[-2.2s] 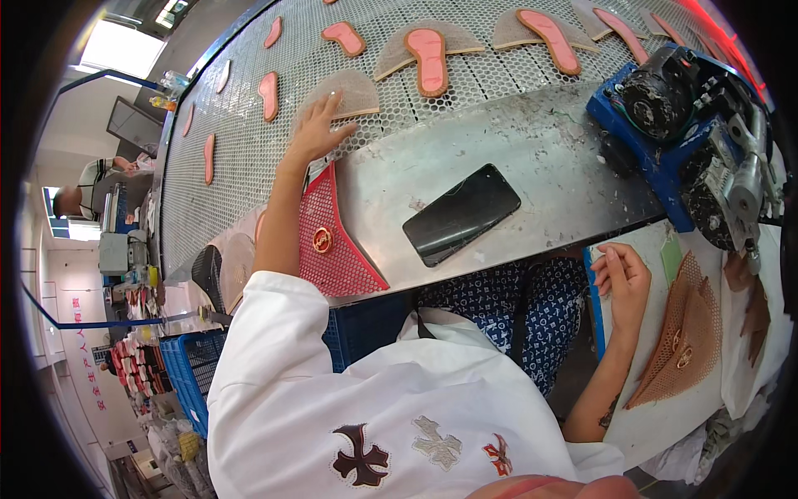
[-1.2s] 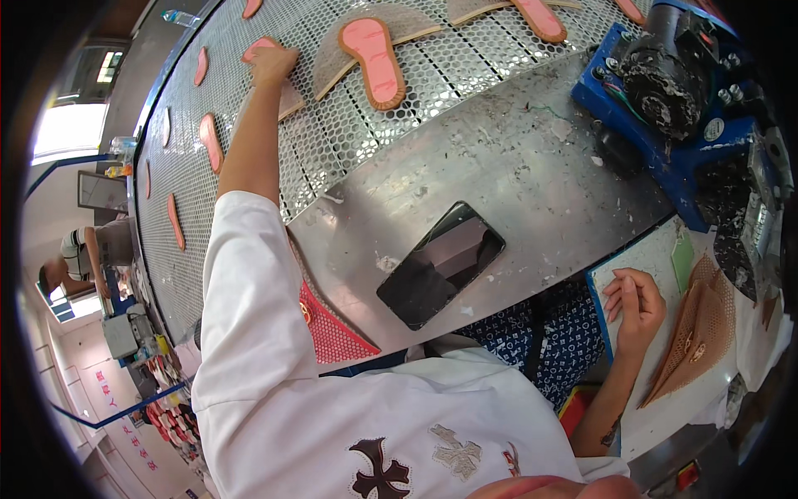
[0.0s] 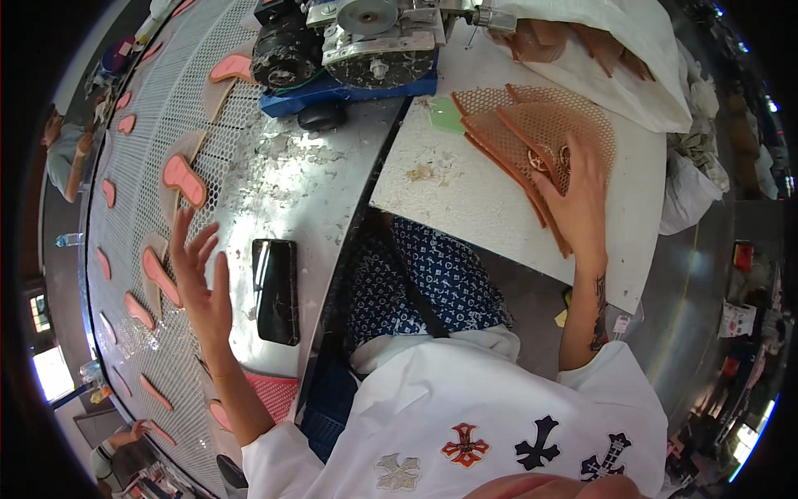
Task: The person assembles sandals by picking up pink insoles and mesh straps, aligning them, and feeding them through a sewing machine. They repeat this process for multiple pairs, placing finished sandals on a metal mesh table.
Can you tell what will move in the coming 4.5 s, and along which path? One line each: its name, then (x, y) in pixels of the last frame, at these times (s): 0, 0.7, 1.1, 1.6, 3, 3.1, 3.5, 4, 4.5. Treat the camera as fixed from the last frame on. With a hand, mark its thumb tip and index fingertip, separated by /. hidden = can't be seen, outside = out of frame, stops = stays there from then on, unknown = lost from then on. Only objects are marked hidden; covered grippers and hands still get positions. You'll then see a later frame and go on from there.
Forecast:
tan mesh sandal strap: (561, 150) (501, 172) (525, 158) (490, 123) (266, 212) (197, 271) (110, 422) (155, 307) (159, 327)
left hand: (219, 253)/(181, 213) (505, 229)/(502, 180) (496, 143)/(522, 152) (433, 100)/(473, 112) (286, 233)/(321, 183) (221, 273)/(237, 222) (124, 395)/(111, 390) (171, 320)/(156, 314) (181, 351)/(172, 340)
right hand: (549, 170)/(568, 140) (517, 230)/(515, 208) (589, 182)/(587, 154) (571, 135)/(553, 120) (482, 208)/(472, 203) (464, 214)/(454, 210) (430, 213)/(421, 213) (420, 175)/(416, 186) (429, 173)/(423, 178)

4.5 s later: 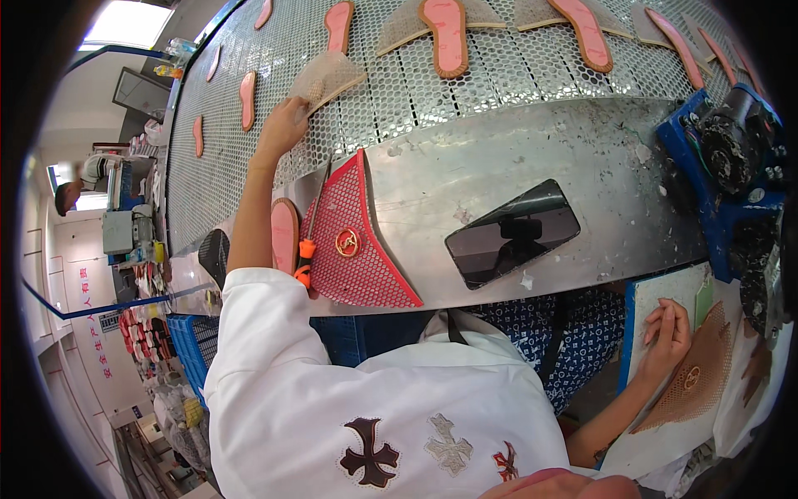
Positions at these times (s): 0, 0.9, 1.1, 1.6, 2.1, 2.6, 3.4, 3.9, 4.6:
pink insole: (338, 25) (338, 25) (338, 25) (338, 25) outside (305, 5) (354, 37) (389, 65) (389, 65)
tan mesh sandal strap: (324, 81) (353, 61) (355, 58) (373, 50) stops
tan mesh sandal strap: (692, 373) (692, 373) (692, 373) (692, 373) (692, 373) (692, 373) (701, 376) (723, 391) (701, 381)
left hand: (301, 118)/(305, 101) (329, 89)/(337, 64) (327, 84)/(334, 61) (340, 42)/(327, 23) (395, 4)/outside (327, 28)/(268, 14) (478, 104)/(467, 35) (648, 325)/(686, 306) (716, 346)/(712, 351)
right hand: (670, 308)/(661, 301) (667, 308)/(659, 300) (666, 307)/(659, 300) (665, 309)/(657, 303) (666, 315)/(658, 309) (665, 306)/(657, 300) (695, 383)/(715, 385) (689, 407)/(692, 405) (690, 414)/(701, 400)

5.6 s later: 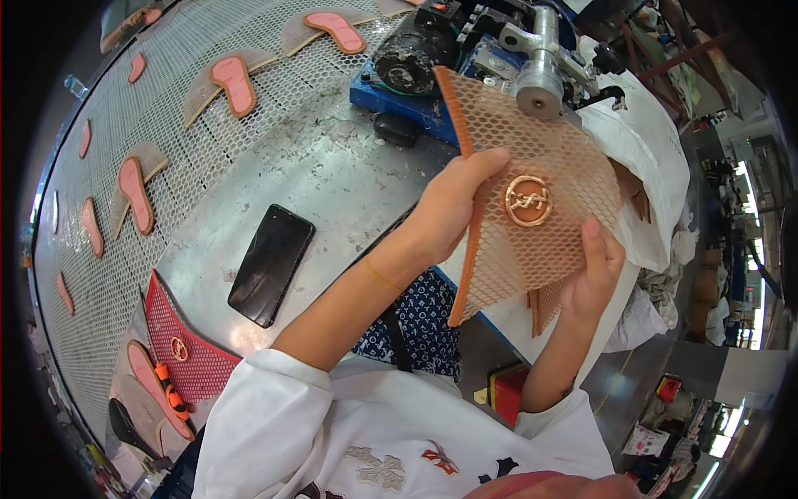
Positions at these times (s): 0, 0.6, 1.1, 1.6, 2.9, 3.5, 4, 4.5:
pink insole: (92, 227) (92, 227) (92, 227) (92, 227) (92, 227) (95, 183) (91, 246) (105, 239)
tan mesh sandal strap: (530, 190) (490, 196) (430, 189) (59, 354) (87, 243) (106, 226) stops
tan mesh sandal strap: (549, 303) (549, 303) (549, 303) (549, 303) (549, 303) (549, 303) (549, 303) (569, 236)
left hand: (498, 149)/(521, 161) (497, 255)/(532, 264) (445, 227)/(493, 229) (90, 272)/(94, 228) (103, 248)/(88, 245) (107, 203)/(83, 202) (122, 266)/(94, 250) (189, 217)/(155, 168)
right hand: (590, 226)/(573, 219) (594, 216)/(577, 225) (529, 242)/(517, 247) (447, 247)/(438, 254) (303, 247)/(307, 206) (312, 236)/(312, 203) (317, 241)/(313, 209) (559, 251)/(584, 231)

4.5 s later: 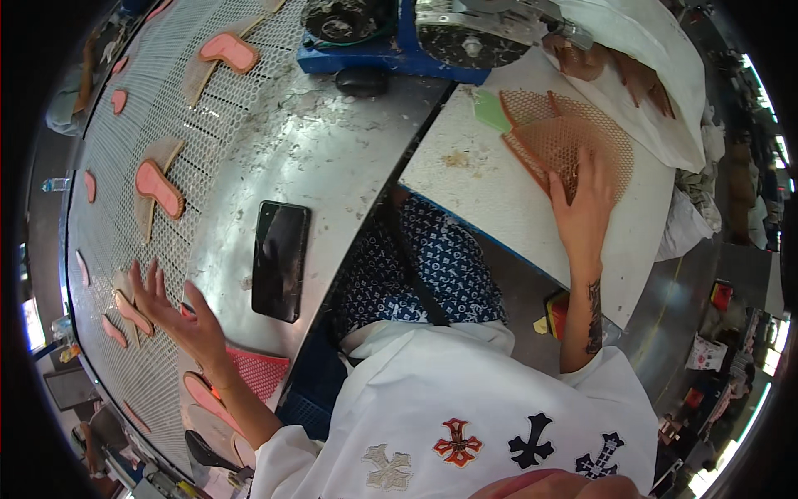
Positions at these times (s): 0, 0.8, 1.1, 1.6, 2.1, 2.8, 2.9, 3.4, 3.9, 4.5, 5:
tan mesh sandal strap: (567, 160) (477, 208) (548, 189) (593, 179) (473, 159) (431, 194) (421, 198) (322, 254) (365, 238) (380, 271) (400, 245)
left hand: (184, 283)/(135, 269) (418, 193)/(455, 177) (490, 148)/(521, 145) (541, 123)/(572, 133) (388, 126)/(433, 108) (487, 235)/(534, 214) (476, 236)/(530, 210) (355, 249)/(429, 202) (396, 273)/(443, 234) (413, 253)/(454, 234) (447, 292)/(470, 289)
right hand: (560, 175)/(585, 148) (525, 237)/(543, 194) (615, 226)/(596, 196) (650, 227)/(633, 236) (579, 162)/(556, 175) (583, 114)/(560, 136) (570, 128)/(548, 149) (452, 202)/(441, 195) (432, 261)/(432, 234) (426, 292)/(397, 291) (510, 217)/(490, 233)

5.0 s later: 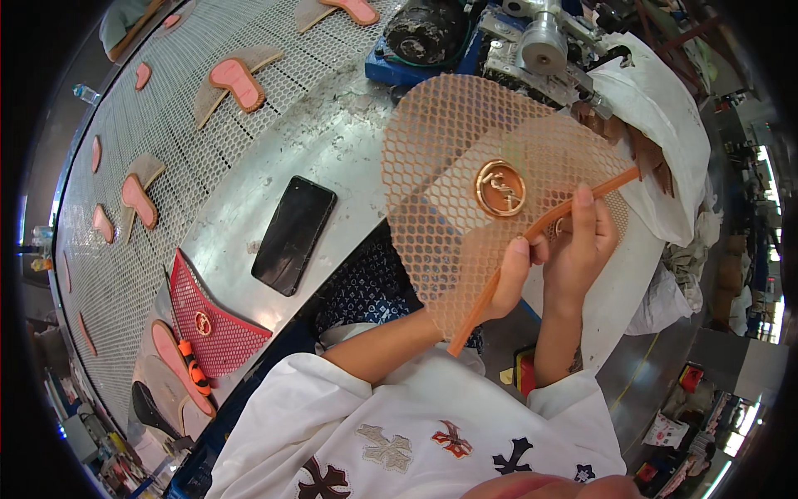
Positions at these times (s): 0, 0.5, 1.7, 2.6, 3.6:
pink insole: (102, 223) (102, 223) (102, 223) (102, 223) (112, 173)
tan mesh sandal strap: (489, 193) (557, 183) (358, 181) (77, 283) (105, 254)
left hand: (527, 241)/(538, 254) (573, 248)/(582, 260) (407, 210)/(456, 196) (90, 303)/(74, 288) (132, 175)/(111, 187)
right hand: (584, 188)/(563, 206) (637, 213)/(612, 218) (437, 120)/(427, 147) (291, 255)/(286, 249) (339, 246)/(336, 217)

